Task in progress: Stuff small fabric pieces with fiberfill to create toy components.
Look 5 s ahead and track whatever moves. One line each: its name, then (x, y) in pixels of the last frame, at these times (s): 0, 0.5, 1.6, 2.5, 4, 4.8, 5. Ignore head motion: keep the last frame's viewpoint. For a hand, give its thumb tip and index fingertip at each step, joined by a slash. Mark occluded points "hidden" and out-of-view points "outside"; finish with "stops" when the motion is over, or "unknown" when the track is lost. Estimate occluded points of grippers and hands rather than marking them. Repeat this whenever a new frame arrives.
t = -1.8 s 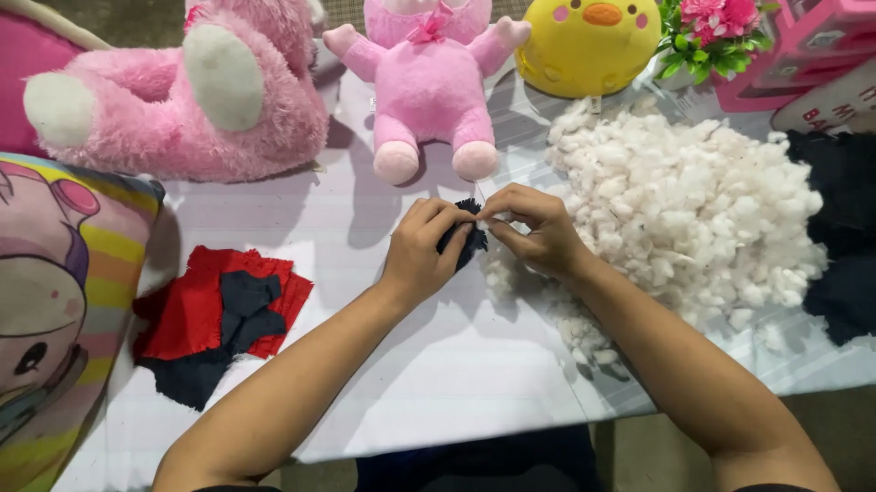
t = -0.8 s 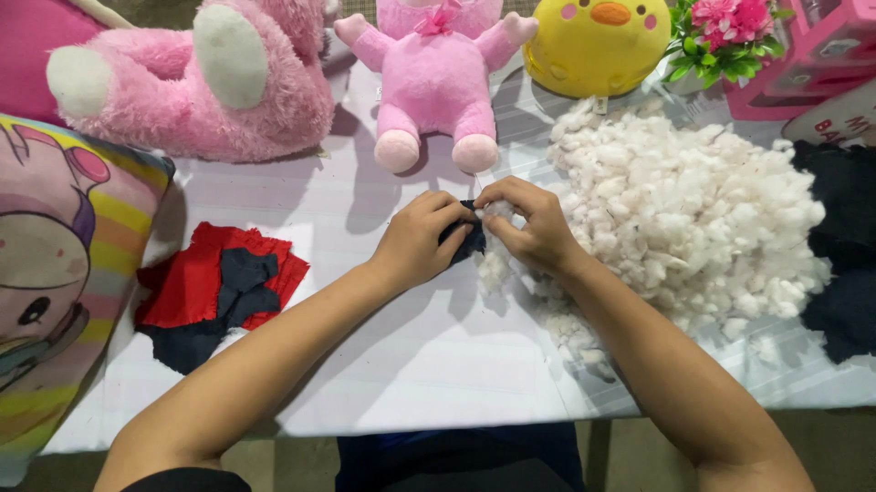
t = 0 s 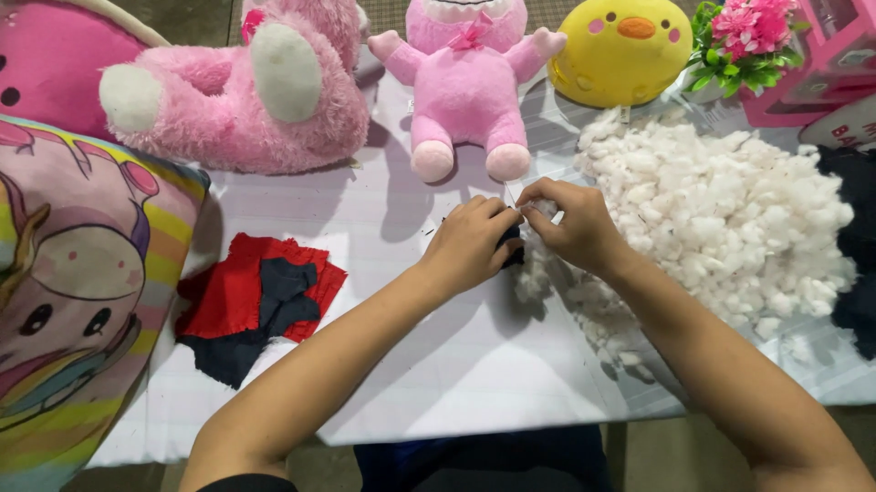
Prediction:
small dark navy fabric pouch: (511, 246) (495, 249) (495, 241) (497, 236) (496, 241) (512, 220) (514, 215)
left hand: (507, 242)/(519, 223) (499, 235)/(502, 231) (501, 225)/(503, 225) (498, 221)/(503, 221) (501, 223)/(506, 223) (499, 219)/(502, 215) (503, 218)/(503, 215)
right hand: (528, 209)/(521, 202) (510, 216)/(513, 207) (520, 222)/(517, 212) (523, 219)/(523, 205) (509, 234)/(506, 227) (534, 211)/(531, 209) (539, 206)/(534, 205)

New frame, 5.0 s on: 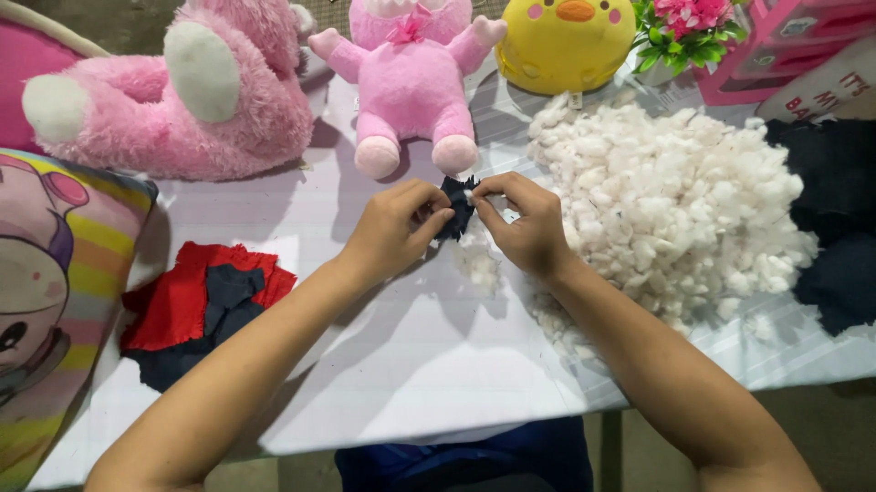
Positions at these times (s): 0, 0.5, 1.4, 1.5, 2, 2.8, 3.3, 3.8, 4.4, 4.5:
small dark navy fabric pouch: (456, 208) (458, 206) (451, 219) (452, 219) (454, 219) (449, 225) (452, 229) (458, 231) (462, 239) (461, 238)
left hand: (445, 212)/(445, 209) (461, 205)/(461, 201) (451, 198)/(454, 200) (452, 199)/(454, 201) (455, 201)/(458, 202) (452, 201)/(458, 202) (452, 202)/(457, 202) (450, 198)/(456, 194) (460, 208)/(460, 213) (460, 208)/(460, 215)
right hand: (481, 197)/(474, 196) (478, 197)/(478, 196) (473, 202)/(461, 204) (474, 202)/(460, 202) (477, 204)/(466, 202) (468, 220)/(467, 205) (474, 214)/(464, 205) (477, 206)/(467, 199) (479, 215)/(463, 214) (479, 214)/(462, 214)

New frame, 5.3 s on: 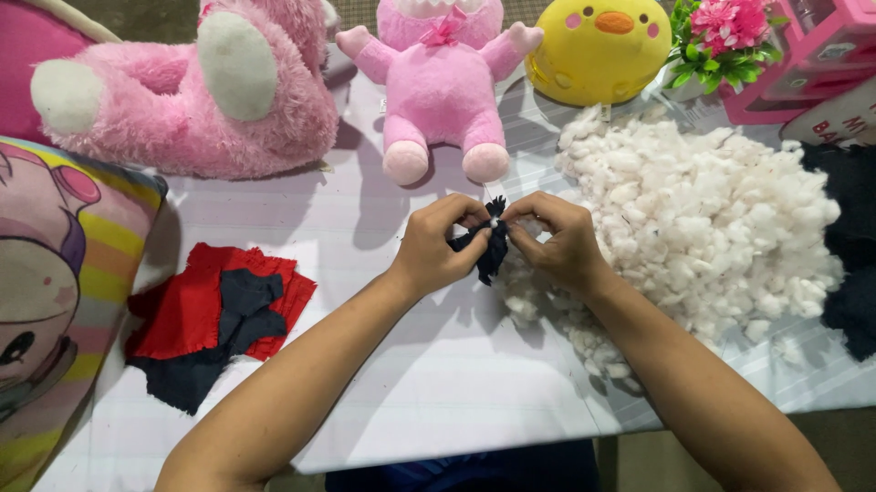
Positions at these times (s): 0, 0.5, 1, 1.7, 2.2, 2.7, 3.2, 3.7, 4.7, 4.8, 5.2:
left hand: (491, 228)/(488, 219) (486, 223)/(489, 219) (484, 230)/(483, 224) (479, 232)/(487, 229) (488, 221)/(488, 215) (485, 231)/(485, 226) (486, 220)/(488, 222) (484, 225)/(494, 214) (475, 217)/(486, 217) stops
right hand: (511, 221)/(503, 218) (510, 219)/(498, 219) (507, 220)/(500, 221) (506, 224)/(496, 224) (510, 221)/(500, 220) (508, 222)/(499, 225) (506, 226)/(497, 223) (508, 228)/(497, 226) (504, 223)/(496, 217) (505, 221)/(499, 214) (518, 214)/(512, 201)

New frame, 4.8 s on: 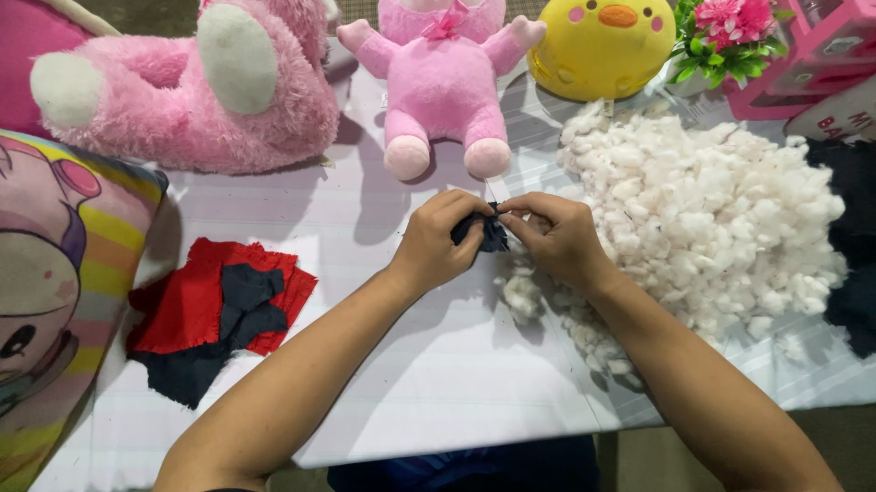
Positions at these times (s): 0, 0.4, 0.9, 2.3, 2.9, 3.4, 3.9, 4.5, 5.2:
right hand: (507, 217)/(501, 210) (520, 210)/(514, 197) (512, 224)/(510, 206) (504, 233)/(515, 209) (499, 229)/(500, 215) (500, 220)/(504, 211) (501, 221)/(503, 209) (503, 222)/(503, 214) (500, 223)/(498, 216)

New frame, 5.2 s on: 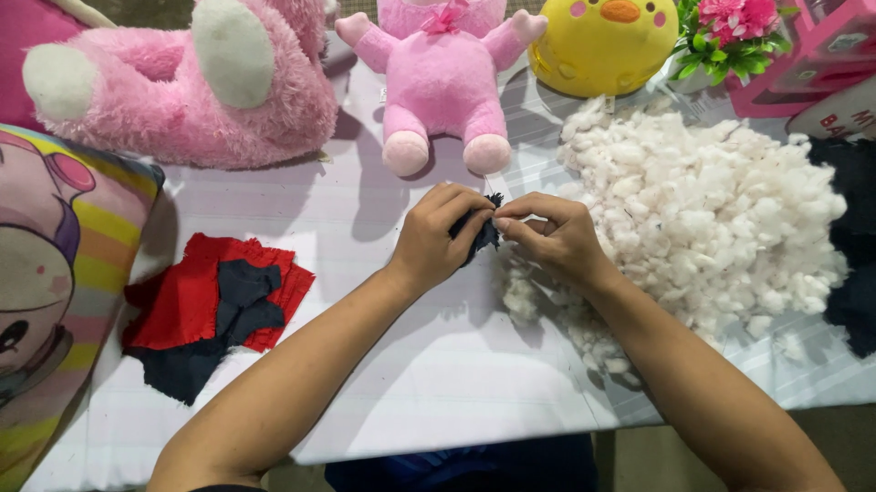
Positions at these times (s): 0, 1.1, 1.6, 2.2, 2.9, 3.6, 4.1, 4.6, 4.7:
small dark navy fabric pouch: (480, 230) (476, 220) (482, 224) (490, 226) (503, 227) (489, 215) (489, 215) (491, 226) (491, 226)

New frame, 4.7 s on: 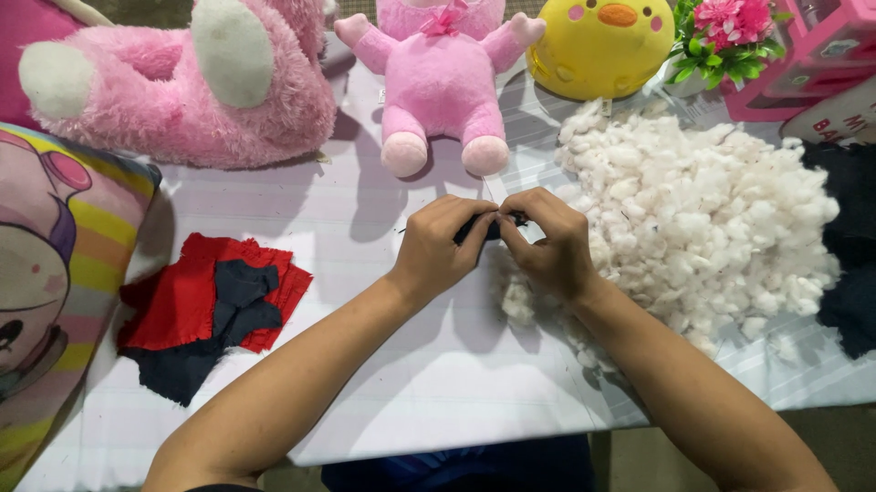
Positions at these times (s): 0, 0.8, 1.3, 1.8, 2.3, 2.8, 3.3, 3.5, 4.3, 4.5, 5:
left hand: (491, 212)/(496, 210) (494, 210)/(499, 209) (487, 205)/(491, 207) (486, 207)/(487, 211) (485, 203)/(490, 205) (485, 218)/(491, 191) (478, 214)/(492, 182) (476, 209)/(487, 180) (492, 214)/(492, 197) stops

